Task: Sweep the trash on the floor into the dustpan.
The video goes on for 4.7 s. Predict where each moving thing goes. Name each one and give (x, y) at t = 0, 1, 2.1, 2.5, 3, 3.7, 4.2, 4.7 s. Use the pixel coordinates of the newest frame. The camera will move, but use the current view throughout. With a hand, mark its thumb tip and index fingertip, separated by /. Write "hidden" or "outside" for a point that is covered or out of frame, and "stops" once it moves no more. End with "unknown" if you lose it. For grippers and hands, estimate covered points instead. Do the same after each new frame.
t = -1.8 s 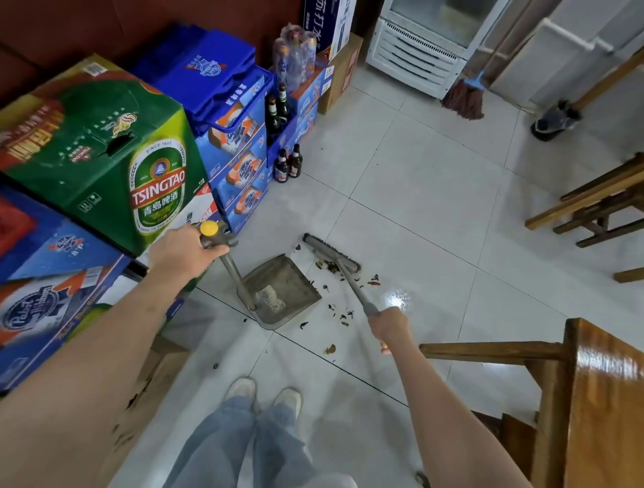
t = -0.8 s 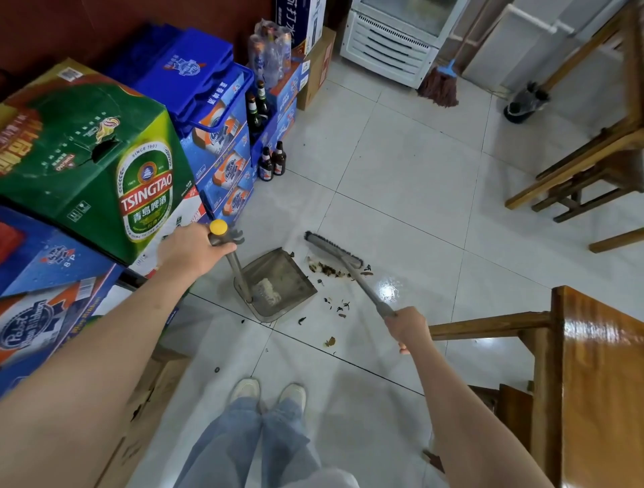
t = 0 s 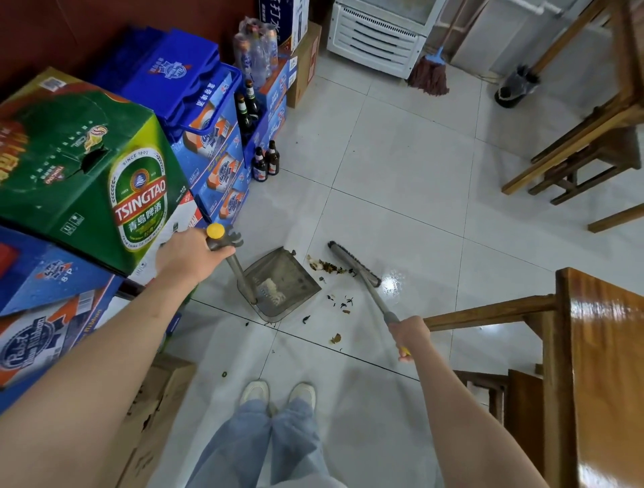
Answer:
grey long-handled dustpan: (277, 284) (252, 339) (221, 354) (211, 346) (220, 323) (209, 349) (198, 387) (209, 360)
grey broom: (362, 275) (348, 311) (316, 338) (311, 307) (305, 275) (304, 318) (297, 341) (299, 304)
pile of brown scraps: (329, 267) (323, 297) (297, 305) (299, 294) (299, 294) (289, 310) (277, 336) (279, 342)
left hand: (237, 245)/(210, 256) (208, 307)/(177, 318) (171, 319)/(140, 331) (164, 309)/(132, 324) (167, 289)/(139, 303) (160, 315)/(131, 332) (152, 336)/(117, 352) (171, 318)/(139, 326)
right hand: (392, 327)/(395, 332) (387, 381)/(389, 390) (344, 393)/(348, 414) (344, 365)/(348, 376) (344, 317)/(350, 326) (358, 380)/(363, 389) (346, 403)/(354, 421) (344, 353)/(349, 367)

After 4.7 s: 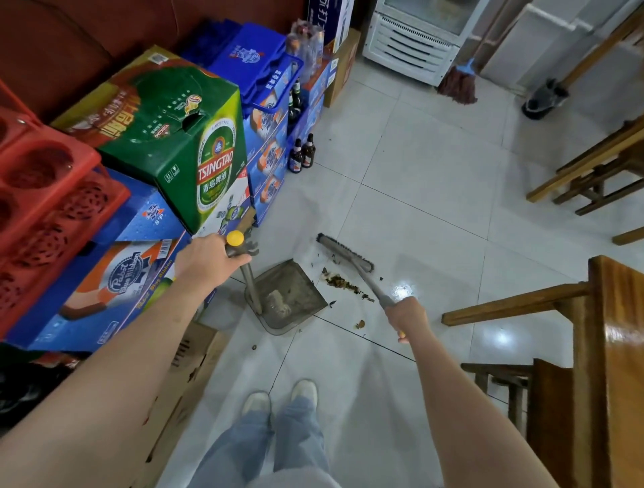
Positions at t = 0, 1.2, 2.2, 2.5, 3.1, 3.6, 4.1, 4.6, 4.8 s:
grey long-handled dustpan: (283, 296) (282, 310) (275, 327) (287, 342) (322, 331) (320, 318) stops
grey broom: (354, 263) (369, 285) (354, 319) (367, 325) (393, 303) (388, 291) (394, 272) (380, 286) (374, 300)
pile of brown scraps: (340, 283) (340, 283) (330, 305) (343, 310) (350, 295) stops
left hand: (255, 255)/(227, 261) (250, 262)/(222, 270) (248, 288)/(219, 296) (254, 304)/(225, 312) (286, 291)/(256, 300) (280, 275)/(249, 279) (278, 273)/(248, 277) (279, 277)/(250, 284) (282, 282)/(252, 289)
right hand: (393, 308)/(399, 319) (412, 347)/(417, 358) (383, 393)/(385, 404) (391, 411)/(388, 414) (423, 365)/(426, 372) (418, 361)/(418, 366) (423, 333)/(422, 338) (412, 356)/(415, 360) (407, 381)/(408, 385)

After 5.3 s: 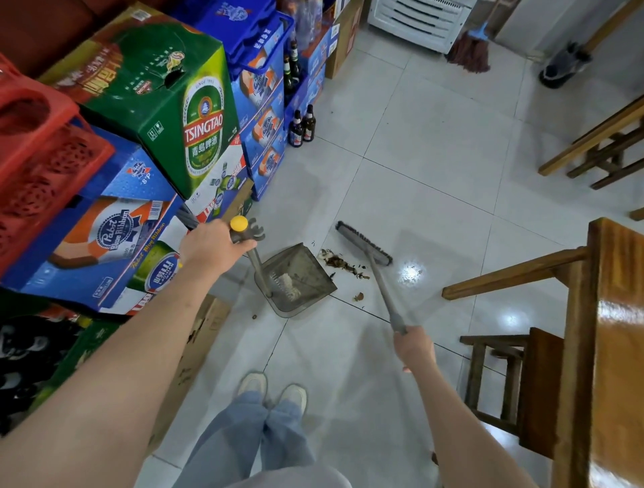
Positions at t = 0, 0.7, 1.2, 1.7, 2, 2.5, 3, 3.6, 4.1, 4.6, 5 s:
grey long-handled dustpan: (292, 280) (291, 283) (298, 266) (296, 272) (292, 285) (283, 313) (236, 337) (246, 331) (251, 336) (254, 335) (258, 333)
grey broom: (370, 258) (372, 267) (387, 247) (363, 268) (360, 278) (364, 298) (317, 314) (339, 310) (324, 311) (333, 319) (336, 306)
pile of brown scraps: (339, 263) (339, 263) (339, 263) (337, 259) (335, 265) (330, 273) (302, 280) (307, 281) (304, 287) (306, 287) (309, 284)
left hand: (259, 239)/(228, 246) (259, 238)/(229, 243) (268, 229)/(241, 237) (263, 236)/(234, 242) (260, 251)/(229, 259) (242, 277)/(217, 283) (207, 290)/(175, 296) (213, 290)/(186, 299) (218, 289)/(191, 295) (220, 287)/(192, 293) (223, 283)/(194, 289)
right hand: (399, 335)/(400, 338) (398, 343)/(395, 346) (412, 300)/(414, 306) (377, 336)/(379, 341) (384, 347)/(385, 358) (378, 364)/(381, 367) (327, 369)/(324, 387) (357, 367)/(359, 381) (346, 371)/(348, 386) (351, 391)/(353, 400) (360, 383)/(364, 394)

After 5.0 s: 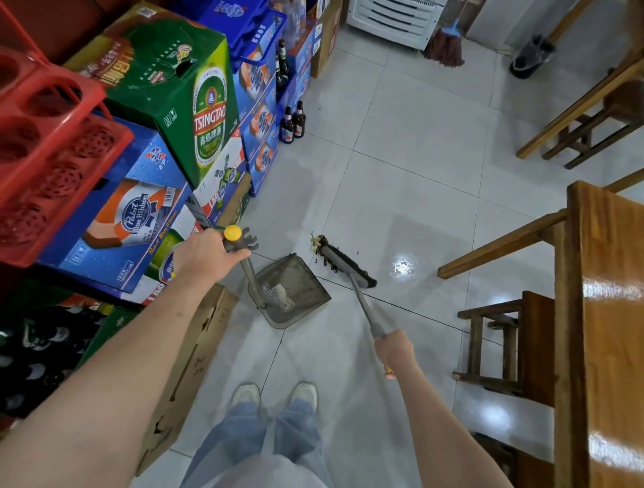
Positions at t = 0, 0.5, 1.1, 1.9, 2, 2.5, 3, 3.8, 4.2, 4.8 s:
grey long-handled dustpan: (287, 291) (290, 289) (291, 287) (286, 284) (286, 284) (285, 289) (286, 284) (281, 321) (278, 333) (273, 373)
grey broom: (349, 274) (359, 267) (339, 270) (359, 265) (356, 266) (345, 261) (337, 258) (331, 263) (326, 278) (343, 305)
pile of brown scraps: (324, 254) (325, 254) (319, 252) (310, 248) (310, 248) (310, 248) (313, 253) (313, 263) (310, 270) (313, 279)
left hand: (251, 248)/(226, 253) (261, 249)/(237, 255) (261, 249)/(238, 256) (261, 247)/(238, 254) (262, 247)/(238, 254) (259, 248)/(234, 254) (258, 247)/(233, 254) (238, 293)/(209, 308) (233, 306)/(204, 317) (223, 346)/(191, 354)
right hand: (379, 340)/(382, 351) (392, 343)/(392, 348) (368, 340)/(368, 352) (383, 319)/(388, 330) (378, 326)/(382, 334) (380, 340)/(379, 350) (377, 320)/(376, 327) (374, 304)/(380, 313) (377, 328)/(379, 329) (389, 365)/(390, 372)

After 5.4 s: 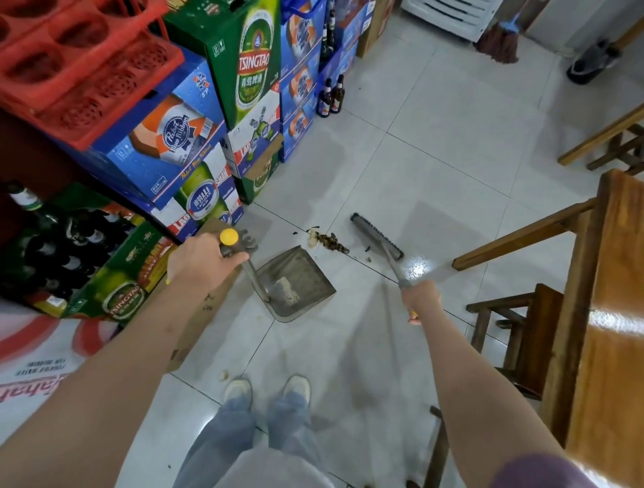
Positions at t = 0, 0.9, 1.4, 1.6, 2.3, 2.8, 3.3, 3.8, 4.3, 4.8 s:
grey long-handled dustpan: (292, 284) (281, 279) (285, 262) (286, 262) (289, 256) (292, 254) (291, 254) (287, 261) (287, 266) (270, 292)
grey broom: (383, 247) (369, 239) (366, 234) (357, 242) (361, 225) (371, 209) (361, 223) (359, 228) (347, 247) (362, 268)
left hand: (246, 251)/(220, 260) (250, 235)/(222, 238) (257, 227)/(227, 229) (258, 224)/(228, 227) (255, 219)/(228, 221) (251, 217)/(222, 218) (251, 218)/(222, 218) (253, 227)/(224, 229) (255, 233)/(226, 235) (230, 265)/(204, 272)
right hand: (404, 286)/(408, 299) (370, 308)/(371, 309) (381, 285)/(383, 293) (373, 309)/(373, 314) (385, 283)/(385, 288) (391, 278)/(390, 285) (386, 287)/(386, 293) (381, 310)/(382, 317) (361, 318)/(363, 325) (374, 326)/(377, 332)

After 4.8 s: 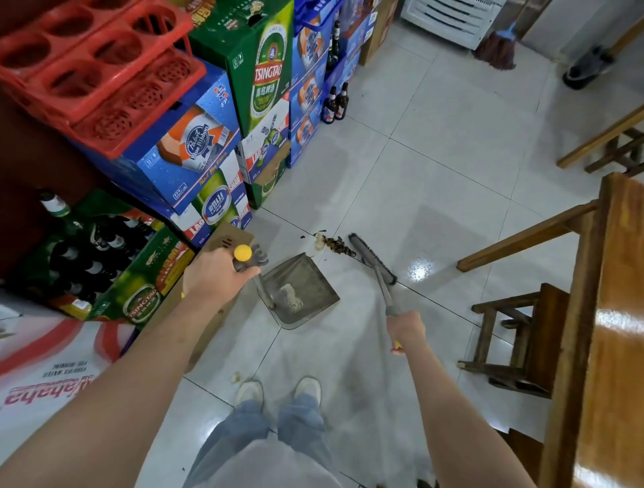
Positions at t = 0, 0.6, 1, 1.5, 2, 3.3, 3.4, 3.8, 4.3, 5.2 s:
grey long-handled dustpan: (296, 291) (272, 308) (285, 300) (296, 295) (297, 291) (294, 291) (294, 290) (290, 279) (283, 287) (290, 255)
grey broom: (377, 269) (353, 276) (357, 276) (364, 267) (360, 266) (352, 247) (352, 243) (345, 231) (333, 251) (344, 226)
pile of brown scraps: (333, 244) (311, 259) (321, 253) (332, 250) (332, 247) (328, 241) (328, 241) (328, 241) (314, 248) (331, 234)
left hand: (258, 266)/(234, 272) (243, 275)/(215, 282) (255, 265)/(228, 271) (259, 259)/(232, 264) (259, 254)/(231, 255) (259, 253)/(230, 257) (258, 253)/(228, 257) (256, 252)/(231, 258) (246, 254)/(222, 262) (253, 224)/(226, 236)
right hand: (391, 324)/(393, 330) (372, 346)/(372, 357) (378, 336)/(383, 347) (385, 338)/(386, 342) (375, 335)/(378, 338) (381, 322)/(377, 329) (381, 311)/(378, 319) (371, 281)/(374, 286) (374, 304)/(378, 309) (377, 274)/(379, 276)

